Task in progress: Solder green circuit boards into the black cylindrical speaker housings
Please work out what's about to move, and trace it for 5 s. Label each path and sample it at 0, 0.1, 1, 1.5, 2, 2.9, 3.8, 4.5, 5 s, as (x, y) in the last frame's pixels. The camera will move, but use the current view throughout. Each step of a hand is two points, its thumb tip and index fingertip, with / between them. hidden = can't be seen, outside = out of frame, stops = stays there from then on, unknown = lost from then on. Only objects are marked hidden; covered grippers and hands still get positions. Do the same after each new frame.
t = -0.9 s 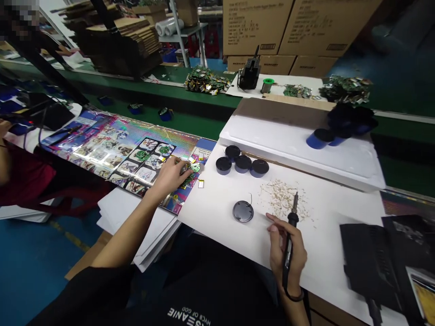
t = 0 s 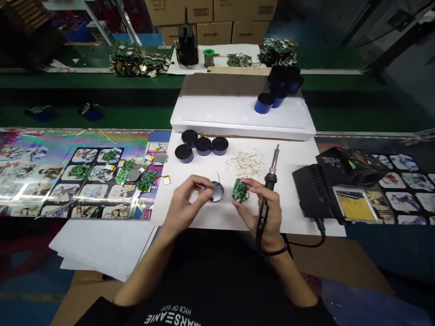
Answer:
black soldering iron: (268, 190) (275, 193) (252, 198) (248, 195) (255, 191) (248, 187) (245, 190) (285, 208) (280, 211)
black and blue speaker housing: (215, 192) (214, 192) (227, 194) (227, 191) (228, 191) (228, 191) stops
green circuit board with battery: (239, 190) (248, 192) (231, 199) (229, 195) (228, 194) (228, 193) (226, 190) (230, 193) (230, 193)
left hand: (215, 191)/(211, 185) (210, 198)/(205, 172) (224, 203)/(223, 186) (224, 196)/(226, 194) (225, 193)/(224, 193) (224, 194)/(225, 193) (223, 195)/(221, 196) (224, 197)/(225, 199) (224, 196)/(224, 199)
right hand: (235, 202)/(249, 190) (242, 202)/(258, 190) (230, 208)/(239, 191) (229, 203)/(231, 192) (236, 196)/(238, 190) (228, 198)/(231, 190) (227, 197)/(228, 190) (270, 203)/(272, 195) (263, 208)/(263, 203)

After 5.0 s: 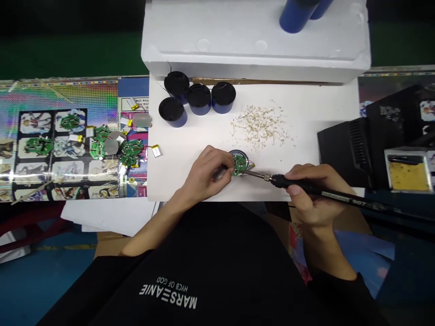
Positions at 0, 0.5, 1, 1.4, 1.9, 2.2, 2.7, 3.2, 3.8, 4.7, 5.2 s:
black soldering iron: (313, 188) (306, 185) (302, 186) (313, 187) (289, 171) (268, 163) (275, 160) (314, 207) (306, 210) (307, 207) (326, 205)
right hand: (286, 184)/(287, 177) (280, 180)/(281, 174) (276, 181)/(275, 175) (287, 180)/(289, 175) (268, 173)/(270, 161) (239, 177)/(244, 164) (253, 175)/(253, 161) (293, 196)/(298, 189) (283, 198)/(286, 193) (282, 190)/(282, 188) (311, 190)/(311, 187)

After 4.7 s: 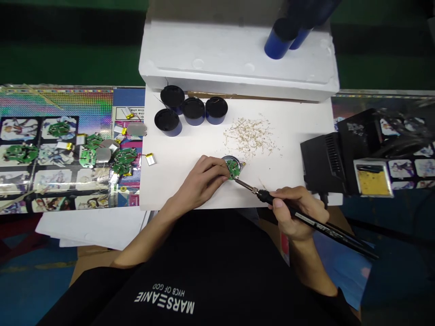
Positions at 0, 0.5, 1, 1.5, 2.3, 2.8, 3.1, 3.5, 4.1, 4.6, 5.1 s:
black soldering iron: (292, 212) (308, 210) (306, 177) (291, 171) (283, 166) (289, 165) (301, 170) (299, 171) (297, 173) (295, 180) (291, 189)
black and blue speaker housing: (230, 167) (230, 167) (233, 167) (234, 168) (74, 13) (68, 27) (64, 34) stops
green circuit board with battery: (233, 168) (233, 168) (235, 169) (238, 169) outside (60, 12) (58, 22) stops
black and blue speaker housing: (280, 39) (280, 39) (280, 39) (280, 39) (280, 39) (280, 39) (280, 38) (243, 137) (223, 169) stops
green circuit board with battery: hidden hidden hidden hidden hidden hidden hidden hidden (118, 134) (180, 153) (245, 182)
left hand: (226, 178)/(231, 178) (226, 177)/(230, 178) (226, 177)/(230, 178) (229, 181)/(227, 177) (89, 36)/(67, 48) outside (289, 54)/(285, 10) (250, 157)/(257, 122) (136, 129)/(136, 124) (168, 149)/(171, 164) (240, 179)/(240, 189)
right hand: (271, 196)/(271, 195) (296, 196)/(296, 194) (300, 170)/(303, 166) (284, 169)/(286, 162) (280, 161)/(275, 153) (282, 161)/(283, 153) (295, 159)/(293, 150) (292, 159)/(282, 155) (286, 161)/(281, 156) (255, 184)/(270, 173) (241, 197)/(265, 190)

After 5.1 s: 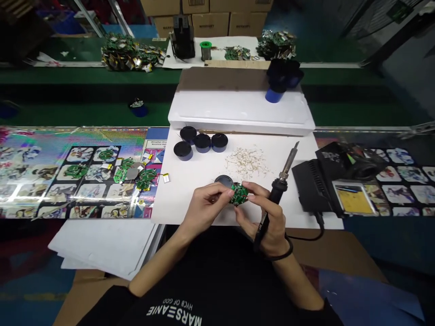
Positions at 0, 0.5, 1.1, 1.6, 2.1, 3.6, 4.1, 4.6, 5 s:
black soldering iron: (273, 199) (288, 194) (255, 196) (251, 197) (258, 190) hidden (276, 206) stops
black and blue speaker housing: (224, 185) (226, 185) (232, 189) stops
green circuit board with battery: (239, 194) (259, 188) (235, 196) (231, 195) (232, 194) stops
left hand: (234, 191)/(235, 201) (230, 194)/(219, 176) (231, 192)/(231, 190) (232, 188)/(229, 184) (233, 193)/(231, 191) (225, 195)/(225, 197) stops
right hand: (237, 209)/(250, 196) (256, 201)/(272, 188) (237, 205)/(236, 193) (235, 203)/(232, 193) (236, 194)/(241, 188) unknown

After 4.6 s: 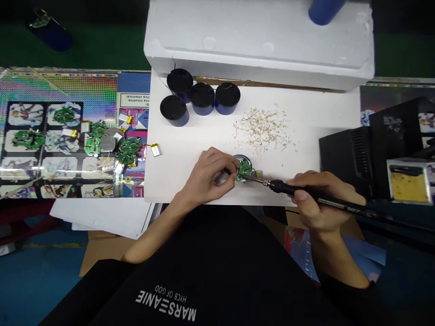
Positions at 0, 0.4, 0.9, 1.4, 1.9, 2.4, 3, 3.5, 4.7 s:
black soldering iron: (311, 194) (312, 197) (329, 195) (283, 177) (275, 175) (309, 183) (316, 228) (313, 227) (326, 177)
left hand: (233, 174)/(235, 177) (233, 174)/(235, 177) (232, 174)/(235, 177) (233, 174)/(235, 176) (240, 176)/(240, 175) stops
right hand: (290, 187)/(288, 182) (290, 189)/(286, 184) (316, 186)/(313, 179) (254, 185)/(262, 172) (248, 182)/(253, 169) (304, 189)/(298, 166) (287, 207)/(290, 205) (284, 206)/(286, 207) (315, 170)/(321, 160)

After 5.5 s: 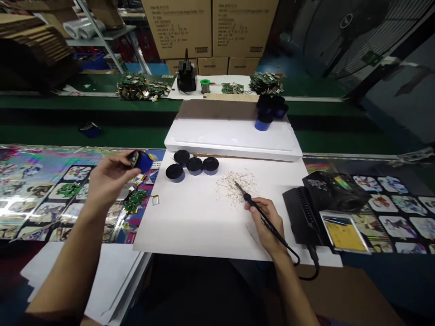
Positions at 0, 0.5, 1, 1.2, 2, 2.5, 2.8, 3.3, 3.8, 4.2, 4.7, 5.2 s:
black soldering iron: (258, 212) (266, 215) (270, 210) (276, 212) (271, 214) (271, 214) (276, 217) (254, 209) (258, 207) (268, 208) (269, 217) (240, 211)
black and blue speaker housing: (141, 162) (147, 137) (127, 140) stops
green circuit board with battery: (135, 158) (146, 132) (127, 134) stops
black and blue speaker housing: (262, 122) (262, 122) (262, 122) (262, 120) (217, 214) (217, 214) (217, 214) (217, 214) (217, 214) (217, 214) (215, 202) (219, 207)
green circuit board with battery: hidden hidden hidden hidden hidden (110, 203) (106, 186) (227, 193) (223, 191) (236, 201) (240, 210) (219, 212)
left hand: (145, 171)/(129, 167) (155, 140)/(143, 137) (249, 122)/(250, 113) (269, 129)/(268, 123) (140, 186)/(138, 181) (126, 202)/(125, 193) (102, 180)/(108, 181) (224, 191)/(226, 183) (226, 198)/(216, 191) (221, 205)/(221, 189) (221, 221)/(224, 186) (210, 212)/(214, 213)
right hand: (252, 207)/(252, 200) (258, 208)/(259, 202) (263, 204)/(261, 197) (268, 204)/(263, 197) (254, 208)/(257, 201) (254, 208)/(256, 201) (264, 207)/(263, 197) (225, 212)/(236, 202) (227, 206)/(237, 199) (232, 213)/(251, 200) (237, 222)/(252, 208) (220, 223)/(220, 211)

